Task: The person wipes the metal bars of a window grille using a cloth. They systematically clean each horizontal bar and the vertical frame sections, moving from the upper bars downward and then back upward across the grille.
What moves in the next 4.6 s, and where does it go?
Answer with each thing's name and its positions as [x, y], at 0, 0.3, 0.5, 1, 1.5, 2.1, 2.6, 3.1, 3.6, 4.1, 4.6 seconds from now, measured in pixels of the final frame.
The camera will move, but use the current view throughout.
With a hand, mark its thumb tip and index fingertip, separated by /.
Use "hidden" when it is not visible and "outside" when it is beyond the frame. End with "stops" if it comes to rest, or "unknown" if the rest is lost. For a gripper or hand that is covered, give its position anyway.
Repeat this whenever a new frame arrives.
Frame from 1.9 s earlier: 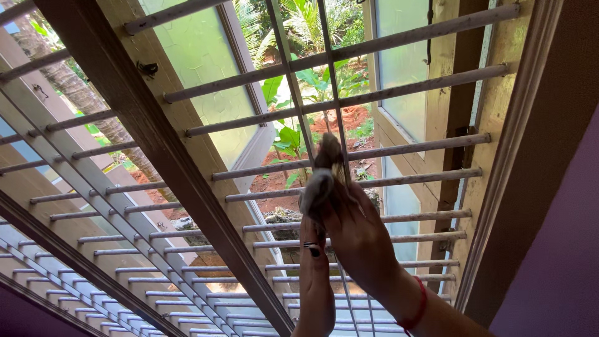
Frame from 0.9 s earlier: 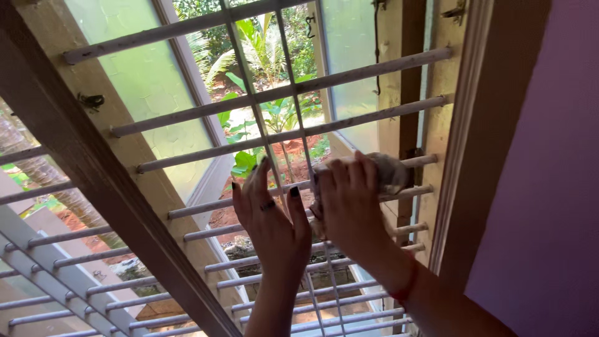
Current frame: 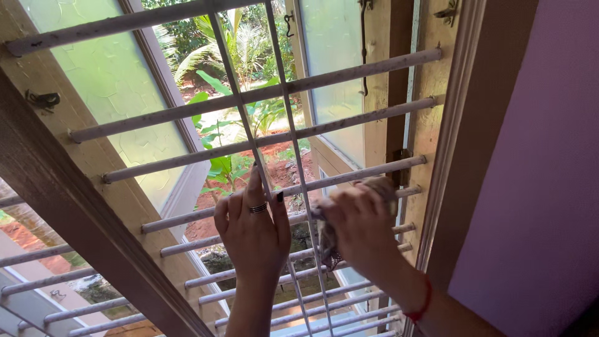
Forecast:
grey-beige cleaning cloth: [360, 206] [370, 202] [360, 205] [385, 231] [396, 229] [404, 220] [400, 197] [426, 249] [410, 235] [450, 198] [436, 191]
left hand: [275, 194]/[253, 167] [268, 193]/[248, 166] [271, 194]/[252, 166] [274, 205]/[250, 178] [408, 267]/[393, 225] [420, 237]/[408, 200] [415, 222]/[411, 189] [424, 228]/[415, 193] [403, 273]/[416, 245] [446, 211]/[428, 160] [451, 209]/[432, 168]
right hand: [335, 213]/[326, 195] [338, 220]/[338, 199] [331, 215]/[322, 199] [408, 253]/[394, 220] [438, 276]/[434, 248] [496, 246]/[490, 236] [484, 246]/[479, 237] [472, 236]/[482, 219] [455, 217]/[473, 191] [449, 208]/[479, 188] [465, 211]/[480, 188]

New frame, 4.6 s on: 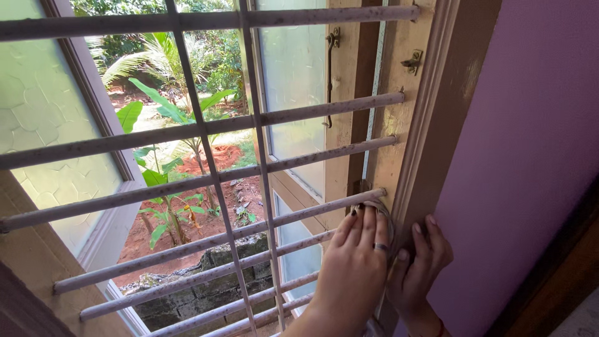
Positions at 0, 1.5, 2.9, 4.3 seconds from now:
grey-beige cleaning cloth: [382, 229] [384, 264] [395, 237] [384, 212]
left hand: [395, 246]/[378, 207] [384, 205]/[374, 153] [405, 158]/[377, 114] [374, 129]/[380, 79]
right hand: [406, 246]/[418, 224] [408, 257]/[420, 234] [410, 189]/[433, 163] [408, 202]/[436, 165]

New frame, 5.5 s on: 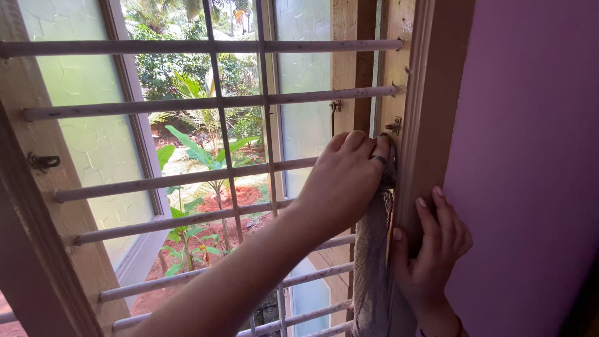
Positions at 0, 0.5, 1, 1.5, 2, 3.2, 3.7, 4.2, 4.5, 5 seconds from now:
grey-beige cleaning cloth: [374, 245] [389, 248] [379, 267] [351, 178] [332, 175] [290, 160] [291, 164] [244, 174] [237, 190] [269, 169]
left hand: [363, 179]/[376, 143] [385, 146]/[370, 104] [378, 157]/[404, 124] [268, 163]/[265, 118] [217, 164]/[195, 123] [216, 177]/[190, 132] [210, 186]/[182, 137] [196, 209]/[166, 149] [197, 210]/[165, 151] [205, 209]/[179, 152]
right hand: [400, 228]/[423, 201] [398, 230]/[416, 210] [425, 197]/[433, 171] [299, 114]/[298, 84] [288, 127]/[270, 100] [250, 38]/outside [248, 81]/outside [227, 93]/[205, 12] [238, 147]/[214, 88] [264, 135]/[242, 67]

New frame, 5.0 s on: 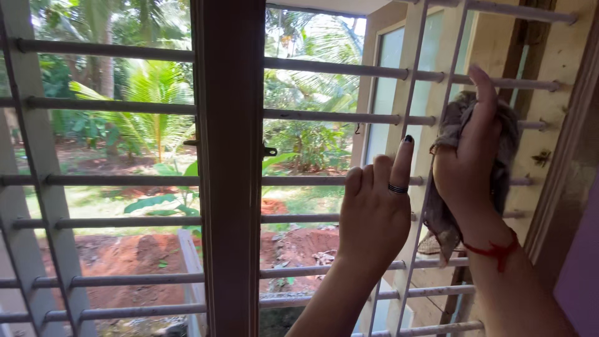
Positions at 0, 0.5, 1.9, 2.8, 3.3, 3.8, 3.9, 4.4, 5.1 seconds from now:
grey-beige cleaning cloth: [468, 168] [497, 194] [311, 295] [328, 302] [350, 297] [364, 296] [383, 299] [389, 301] outside
left hand: [396, 197]/[403, 144] [418, 213]/[425, 175] outside outside outside outside/[303, 315] outside/[330, 302] [372, 307]/[369, 283] outside/[360, 319]
right hand: [453, 140]/[483, 79] [458, 228]/[470, 182] [257, 331]/[265, 275] [282, 321]/[298, 256] [335, 303]/[315, 262] [351, 312]/[333, 276] [366, 322]/[366, 281] [368, 324]/[407, 287] outside/[414, 309]

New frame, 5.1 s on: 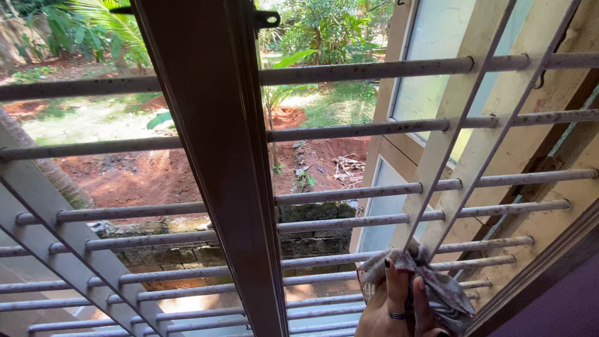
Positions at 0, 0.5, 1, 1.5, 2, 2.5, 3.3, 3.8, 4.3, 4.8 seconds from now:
grey-beige cleaning cloth: [416, 286] [462, 242] [453, 281] [452, 264] [448, 252] [499, 253] [461, 237] [504, 256] [577, 295] [541, 251]
left hand: [439, 322]/[382, 262] [415, 304]/[391, 257] [416, 294]/[385, 252] [453, 288]/[409, 239] [480, 302]/[446, 239] [532, 305]/[472, 246] [526, 309]/[472, 235] [487, 304]/[450, 259] [594, 278]/[569, 232] outside/[577, 233]
right hand: [408, 287]/[445, 253] [414, 251]/[447, 206] [423, 258]/[421, 243] [444, 280]/[507, 233] [450, 277]/[461, 239] [476, 247]/[550, 184] [466, 241]/[481, 217] [449, 253]/[479, 210] [549, 278]/[537, 258] [536, 321]/[549, 297]

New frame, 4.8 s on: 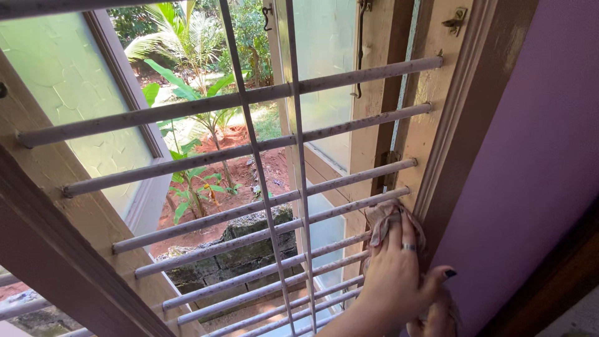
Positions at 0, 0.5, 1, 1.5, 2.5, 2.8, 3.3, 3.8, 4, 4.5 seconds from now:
grey-beige cleaning cloth: [395, 229] [404, 272] [405, 278] [414, 281] [372, 305] [408, 261] [382, 286] [380, 293] [386, 283] [395, 299]
left hand: [449, 267]/[399, 211] [429, 265]/[409, 218] [427, 250]/[420, 210] [426, 239]/[421, 194] [368, 315]/[362, 269] [391, 279]/[386, 236] [378, 304]/[379, 281] [356, 288]/[360, 268] [354, 290]/[361, 271] [388, 287]/[382, 261]
right hand: [411, 291]/[422, 266] [439, 295]/[438, 287] [443, 294]/[440, 289] [438, 308]/[436, 306] [378, 330]/[372, 327] [425, 232]/[427, 212] [392, 286]/[393, 267] [379, 254]/[379, 230] [388, 261]/[382, 236] [413, 305]/[408, 285]

